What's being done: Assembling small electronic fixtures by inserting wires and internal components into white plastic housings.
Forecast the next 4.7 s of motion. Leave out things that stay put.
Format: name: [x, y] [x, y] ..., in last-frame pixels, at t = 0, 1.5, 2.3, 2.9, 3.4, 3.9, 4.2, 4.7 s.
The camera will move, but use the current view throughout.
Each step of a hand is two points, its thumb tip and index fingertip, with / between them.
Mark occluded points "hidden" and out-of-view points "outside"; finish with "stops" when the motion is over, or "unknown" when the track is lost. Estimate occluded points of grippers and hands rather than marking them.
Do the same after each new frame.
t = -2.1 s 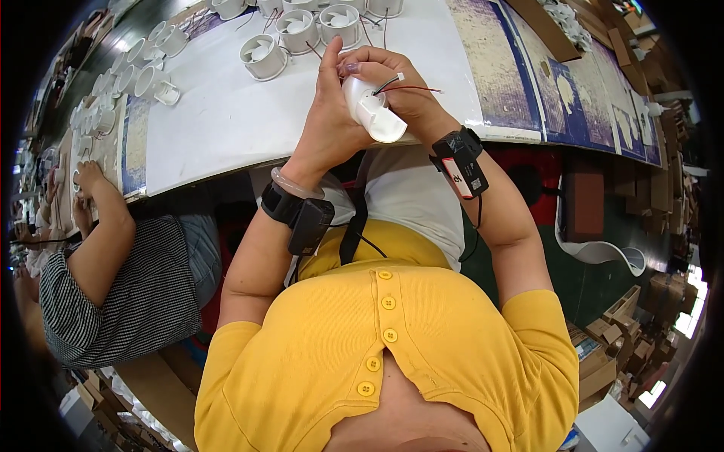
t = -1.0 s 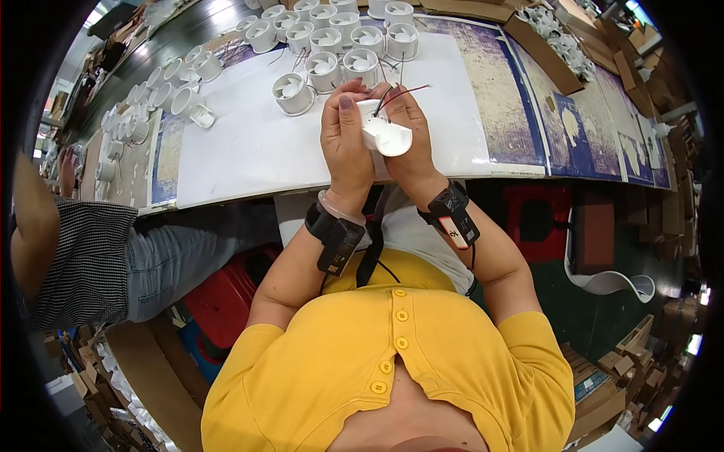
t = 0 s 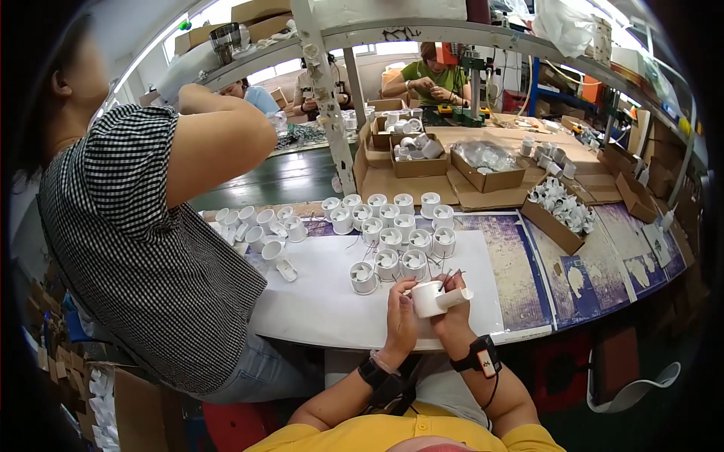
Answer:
assembled white handheld fan with wires: [432, 298] [408, 303] [418, 299] [392, 313] [259, 278] stops
white fan housing with grille and handle: [276, 255] [276, 255] [276, 255] [276, 255] [276, 255] [274, 253] [288, 273] [321, 278]
left hand: [404, 296]/[415, 287] [378, 303]/[386, 270] [404, 285]/[411, 283] [388, 311]/[382, 283] [263, 280]/[240, 272] [304, 280]/[293, 275] [327, 300]/[315, 304] [329, 290]/[305, 280]
right hand: [453, 274]/[437, 281] [431, 293]/[418, 283] [441, 284]/[425, 279] [464, 263]/[432, 272] [486, 271]/[470, 282] [469, 277]/[461, 282] [467, 285]/[460, 290] [460, 283]/[456, 288]

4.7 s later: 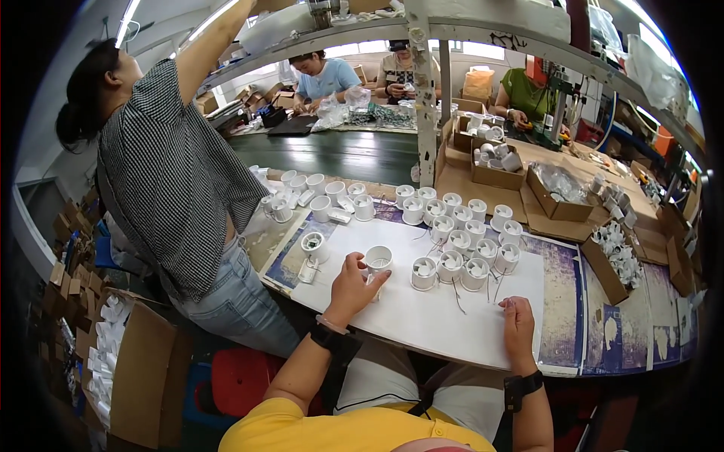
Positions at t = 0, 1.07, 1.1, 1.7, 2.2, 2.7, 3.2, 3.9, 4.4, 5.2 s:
white fan housing with grille and handle: [378, 262] [451, 298] [451, 299] [426, 285] [431, 286] [434, 289] [441, 289] [445, 290] [434, 283] [430, 279]
white fan motor insert with wires: [475, 272] [475, 272] [475, 272] [484, 307] [500, 309] [526, 312] [504, 311] [495, 303] [492, 317] [478, 320]
left hand: [382, 276]/[362, 260] [452, 313]/[450, 294] [452, 315]/[450, 295] [438, 301]/[434, 284] [441, 310]/[433, 280] [437, 314]/[423, 267] [437, 310]/[428, 264] [438, 311]/[430, 265] [434, 309]/[420, 264] [429, 299]/[417, 264]
right hand: [511, 302]/[505, 306] [496, 307]/[497, 301] [494, 303]/[497, 296] [485, 311]/[485, 281] [488, 316]/[508, 289] [533, 308]/[523, 286] [504, 303]/[499, 290] [487, 298]/[494, 285] [483, 329]/[495, 298] [460, 307]/[460, 303]

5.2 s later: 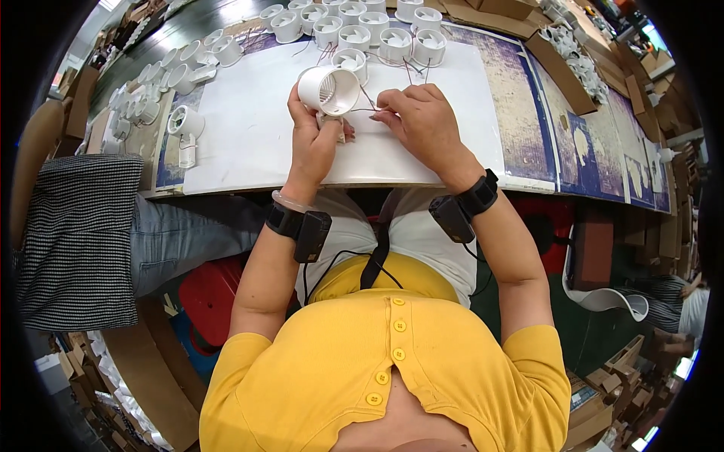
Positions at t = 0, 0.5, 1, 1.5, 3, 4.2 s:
white fan housing with grille and handle: [329, 92] [342, 96] [349, 96] [360, 105] [352, 114] [363, 112]
left hand: [338, 117]/[308, 80] [340, 115]/[320, 81] [342, 118]/[326, 77] [351, 133]/[331, 86] [358, 129]/[332, 101] [364, 140]/[339, 93]
right hand: [382, 116]/[380, 111] [392, 106]/[390, 101] [378, 109]/[379, 106] [389, 120]/[382, 116] [382, 133]/[378, 120] [384, 127]/[384, 115]

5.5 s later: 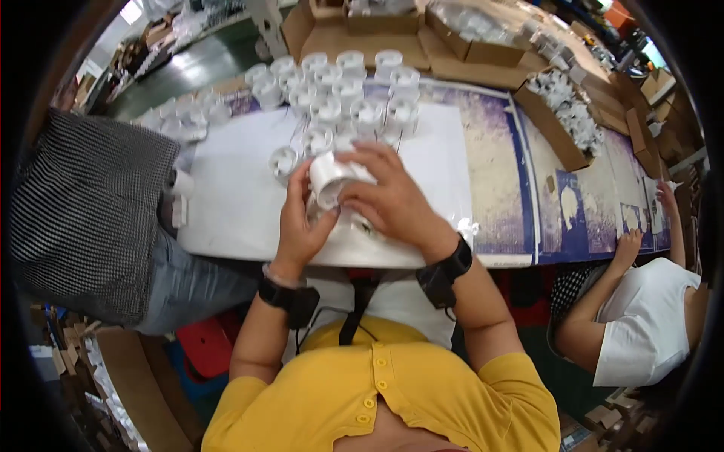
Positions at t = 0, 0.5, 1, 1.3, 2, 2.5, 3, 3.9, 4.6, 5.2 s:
white fan housing with grille and handle: [334, 181] [334, 177] [341, 178] [340, 176] [344, 172] [347, 173] [347, 176] [341, 168] stops
right hand: [349, 204]/[348, 196] [347, 197]/[347, 191] [358, 193]/[349, 186] [368, 196]/[351, 191] [373, 192]/[362, 187] [365, 203]/[360, 192] [361, 201]/[362, 191] [355, 191]/[356, 184] [349, 192]/[347, 185] [345, 188]/[344, 181]

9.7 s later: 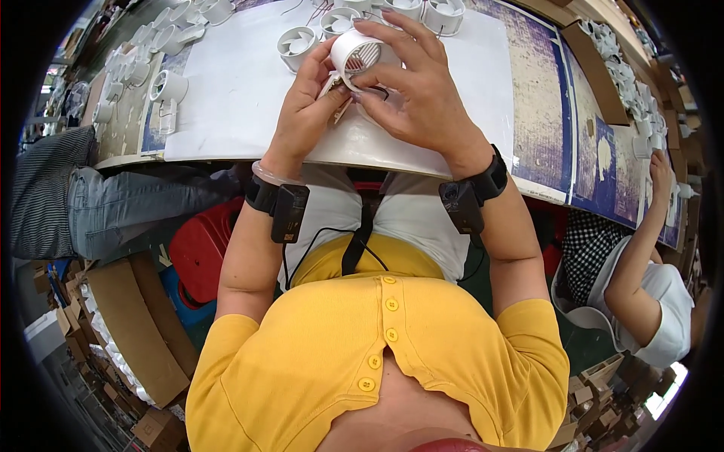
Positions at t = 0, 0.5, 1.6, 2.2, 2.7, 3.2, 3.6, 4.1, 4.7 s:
white fan housing with grille and handle: [361, 58] [364, 60] [362, 56] [365, 53] [375, 76] [373, 80] [377, 76] [378, 77] [376, 85]
white fan motor insert with wires: [377, 108] [377, 108] [377, 108] [411, 81] [405, 78] [388, 69] [381, 62] [367, 59] [358, 66]
left hand: [350, 88]/[340, 39] [352, 89]/[339, 41] [353, 83]/[338, 37] [354, 78]/[335, 36] [368, 95]/[359, 61] [366, 96]/[357, 80] [372, 101]/[362, 92] [367, 104]/[365, 101] [364, 117]/[364, 111]
right hand: [361, 76]/[361, 71] [369, 96]/[362, 78] [368, 93]/[368, 75] [416, 90]/[419, 56] [410, 65]/[396, 47] [396, 83]/[385, 37] [385, 84]/[374, 36] [387, 83]/[360, 46] [393, 92]/[350, 70]

